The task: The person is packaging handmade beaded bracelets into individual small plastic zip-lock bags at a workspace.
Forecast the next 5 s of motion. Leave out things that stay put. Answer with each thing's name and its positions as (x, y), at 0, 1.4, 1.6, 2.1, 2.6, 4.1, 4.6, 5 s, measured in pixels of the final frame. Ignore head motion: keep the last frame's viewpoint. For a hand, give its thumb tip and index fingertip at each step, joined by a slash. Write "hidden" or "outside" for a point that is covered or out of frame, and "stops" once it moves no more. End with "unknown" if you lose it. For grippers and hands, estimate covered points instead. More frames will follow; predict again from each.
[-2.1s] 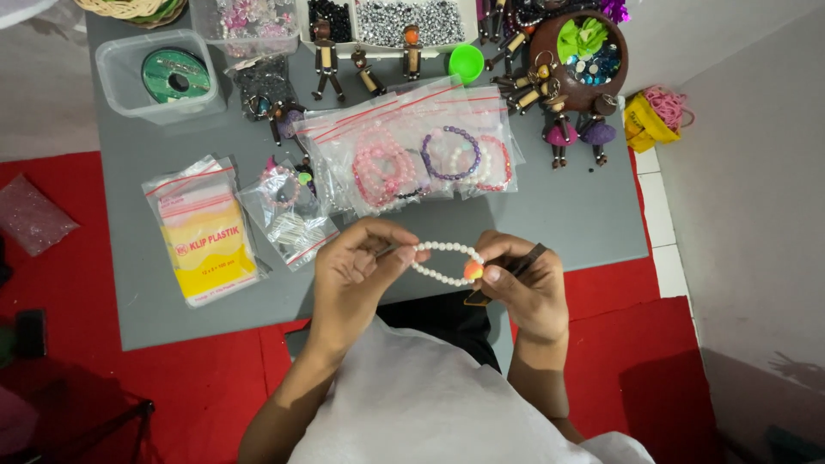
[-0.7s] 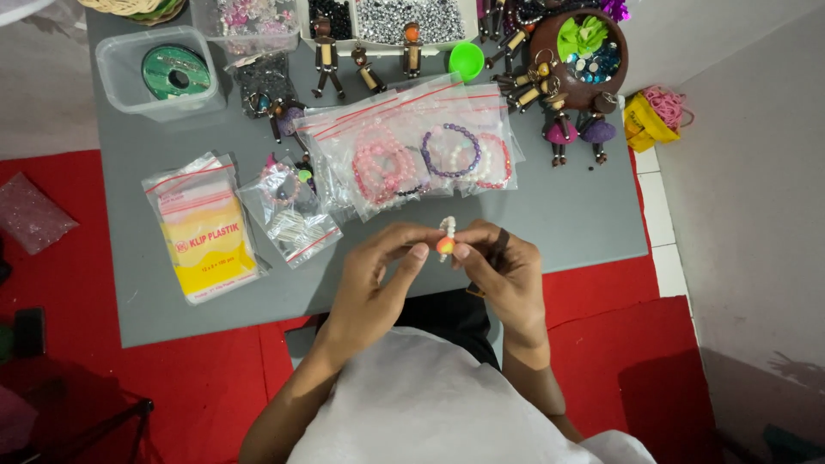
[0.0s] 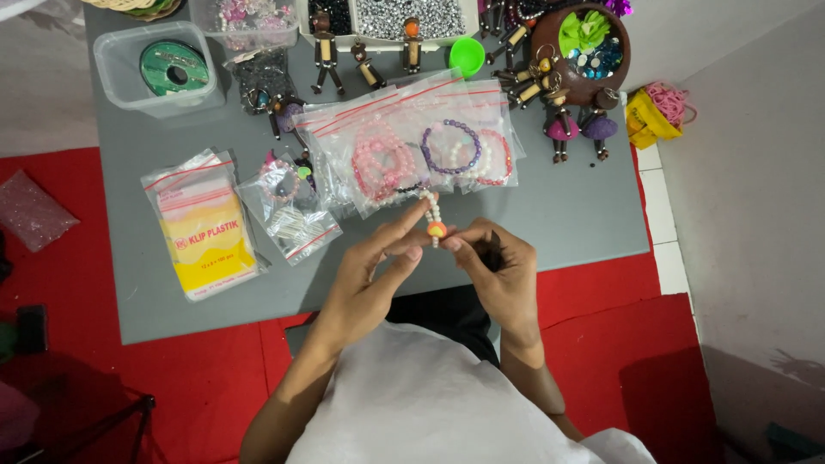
white bead bracelet with orange charm: (433, 219) (424, 228) (414, 230) (406, 234) (405, 232) (467, 230) (462, 245) (431, 250)
black and yellow utility knife: (490, 255) (482, 262) (482, 260) (529, 226) (522, 218) stops
small clear zip-lock bag: (290, 213) (290, 213) (290, 213) (290, 213) (290, 213) (290, 207) (298, 234) (299, 236)
left hand: (421, 253)/(430, 201) (431, 240)/(429, 227) (422, 234)/(417, 228) (409, 225)/(406, 223) (406, 228)/(404, 225) (320, 261)/(309, 233) (280, 231)/(280, 213) (328, 285)/(317, 266)
right hand: (448, 239)/(446, 244) (437, 241)/(440, 234) (443, 245)/(447, 233) (541, 190)/(542, 192) (525, 189)/(536, 185) (477, 234)/(478, 222) (470, 242)/(470, 222) (440, 251)/(428, 244)

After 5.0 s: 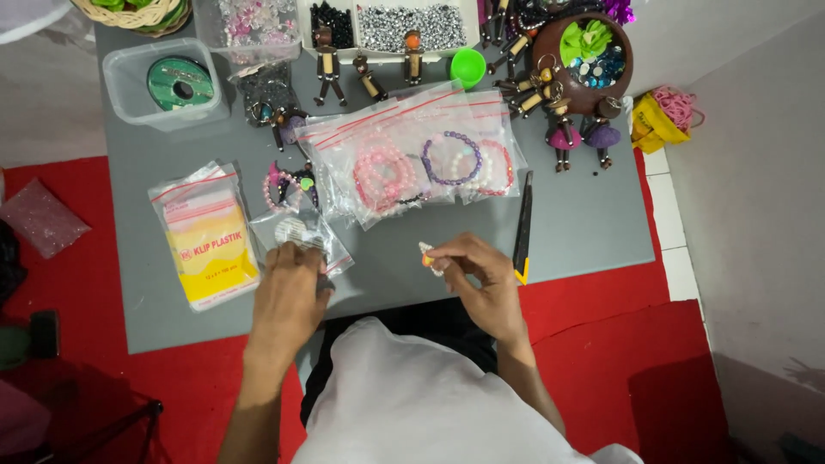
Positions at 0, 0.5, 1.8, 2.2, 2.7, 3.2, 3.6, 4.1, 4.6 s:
white bead bracelet with orange charm: (431, 258) (420, 272) (423, 275) (426, 269) (443, 258) (412, 256) (411, 253) (418, 253) (409, 247)
small clear zip-lock bag: (302, 244) (334, 253) (400, 274) (394, 270) (387, 260) (386, 260) (388, 261) (402, 258) (416, 238)
left hand: (330, 292)/(319, 273) (344, 279)/(339, 277) (416, 321)/(406, 228) (420, 294)/(403, 225) (416, 283)/(390, 216) (418, 279)/(386, 221) (423, 280)/(388, 219) (437, 285)/(397, 215) (400, 233)/(399, 225)
right hand: (440, 258)/(428, 251) (424, 283)/(413, 270) (436, 277)/(432, 277) (429, 271)/(428, 272) (465, 244)/(460, 225) (440, 243)/(431, 228) (430, 245)/(431, 226) (440, 235)/(433, 231) (435, 235)/(443, 192)

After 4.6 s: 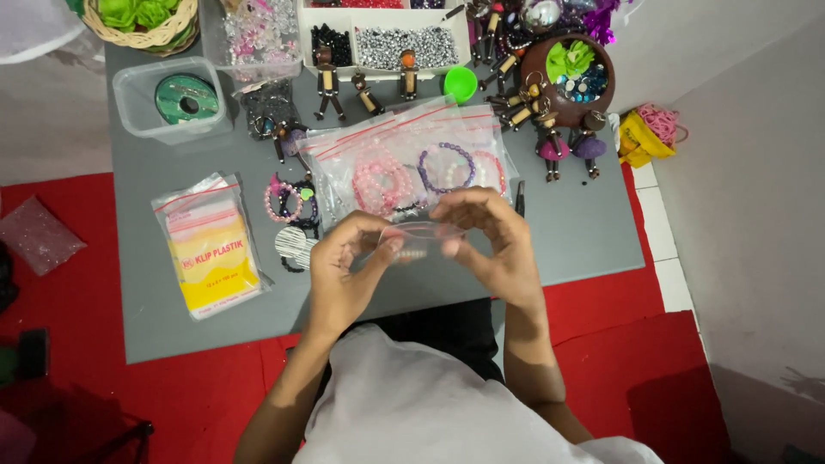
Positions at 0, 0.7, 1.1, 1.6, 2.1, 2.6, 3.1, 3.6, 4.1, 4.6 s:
white bead bracelet with orange charm: (411, 253) (416, 256) hidden hidden hidden hidden hidden (414, 269) stops
small clear zip-lock bag: (419, 242) (426, 257) (423, 264) stops
left hand: (402, 240)/(401, 232) (405, 250)/(409, 251) (414, 261)/(418, 262) (412, 259)/(420, 261) (406, 259)/(412, 261) (398, 259)/(404, 262) (398, 256)/(405, 259) (389, 255)/(394, 254) stops
right hand: (436, 241)/(443, 200) (420, 263)/(427, 238) (421, 262)/(426, 263) (426, 257)/(427, 262) (430, 256)/(427, 261) (432, 258)/(430, 253) (446, 254)/(446, 252) (447, 256)/(453, 247) (448, 260)/(453, 244) (444, 261)/(446, 250)

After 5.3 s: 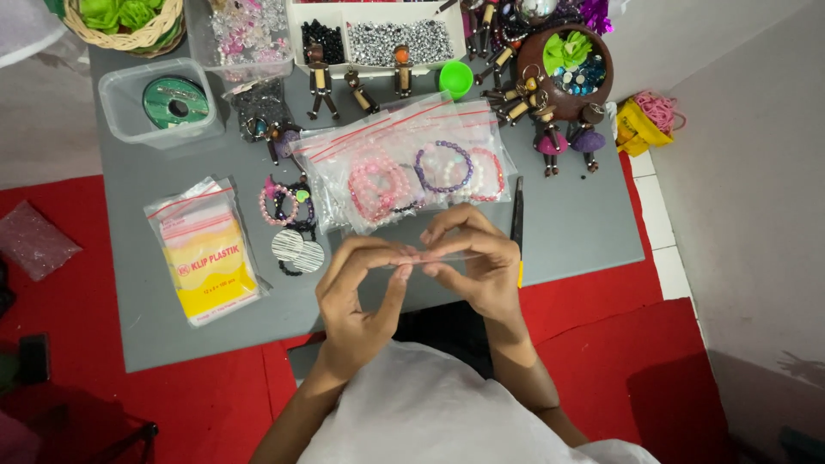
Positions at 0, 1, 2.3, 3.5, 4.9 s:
white bead bracelet with orange charm: hidden (403, 266) (392, 191) (407, 189) (407, 189)
small clear zip-lock bag: (423, 260) (410, 259) (393, 168) (403, 165) (403, 165)
yellow Klip Plastik bag pack: (205, 254) (205, 254) (205, 254) (207, 242) (375, 242)
left hand: (408, 259)/(413, 257) (385, 258)/(390, 257) (382, 197)/(348, 185) (233, 224)/(141, 235) (377, 272)/(370, 211)
right hand: (420, 265)/(427, 257) (445, 244)/(437, 249) (481, 239)/(479, 222) (550, 225)/(548, 214) (438, 254)/(425, 241)

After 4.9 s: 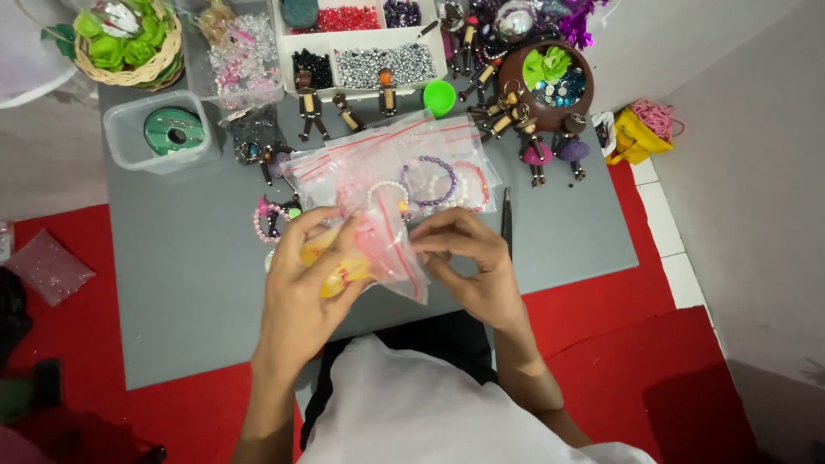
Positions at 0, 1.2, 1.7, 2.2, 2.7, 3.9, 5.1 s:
yellow Klip Plastik bag pack: (361, 251) (194, 273) (202, 277) stops
small clear zip-lock bag: hidden (532, 190) (517, 229) (444, 251) (441, 252) (437, 254) (403, 264)
left hand: (369, 282)/(360, 224) (217, 270)/(148, 257) (248, 254)/(197, 230) (401, 309)/(394, 279) (416, 300)/(412, 279) (410, 315)/(411, 292) (400, 303)/(395, 294)
right hand: (427, 263)/(413, 250) (552, 222)/(562, 218) (525, 243)/(527, 237) (447, 270)/(458, 267) (414, 302)/(417, 292) (413, 314)/(417, 298) (412, 307)/(410, 300)

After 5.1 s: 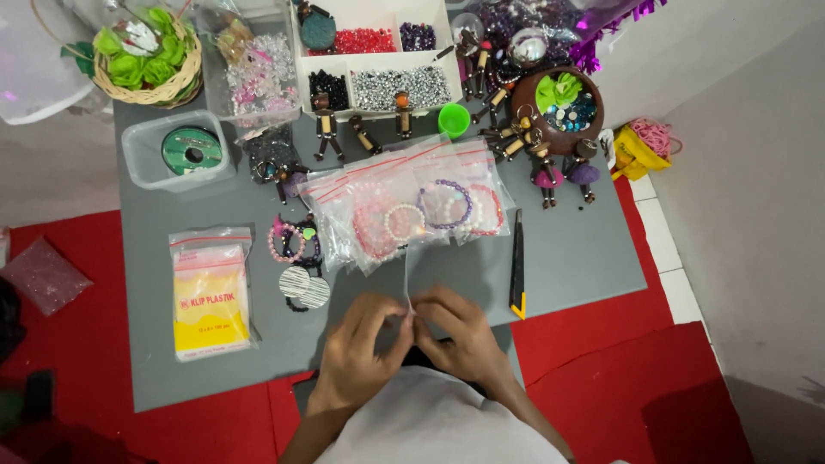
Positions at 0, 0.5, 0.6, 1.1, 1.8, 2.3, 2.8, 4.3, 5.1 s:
small clear zip-lock bag: (409, 281) (419, 275) (417, 280) (425, 278) (437, 264) (431, 269) (417, 276) (424, 280) (414, 295)
left hand: (406, 320)/(401, 312) (414, 327)/(414, 331) (415, 327)/(415, 331) (424, 328)/(422, 323) (411, 315)/(417, 314) (404, 307)/(397, 311) (413, 314)/(407, 316) (385, 298)/(376, 281) (396, 318)/(387, 270)
right hand: (417, 324)/(415, 318) (424, 330)/(427, 331) (426, 327)/(426, 327) (419, 330)/(432, 328) (422, 316)/(422, 318) (428, 291)/(450, 299) (430, 298)/(425, 262) (466, 286)/(463, 288) (464, 285)/(456, 269)

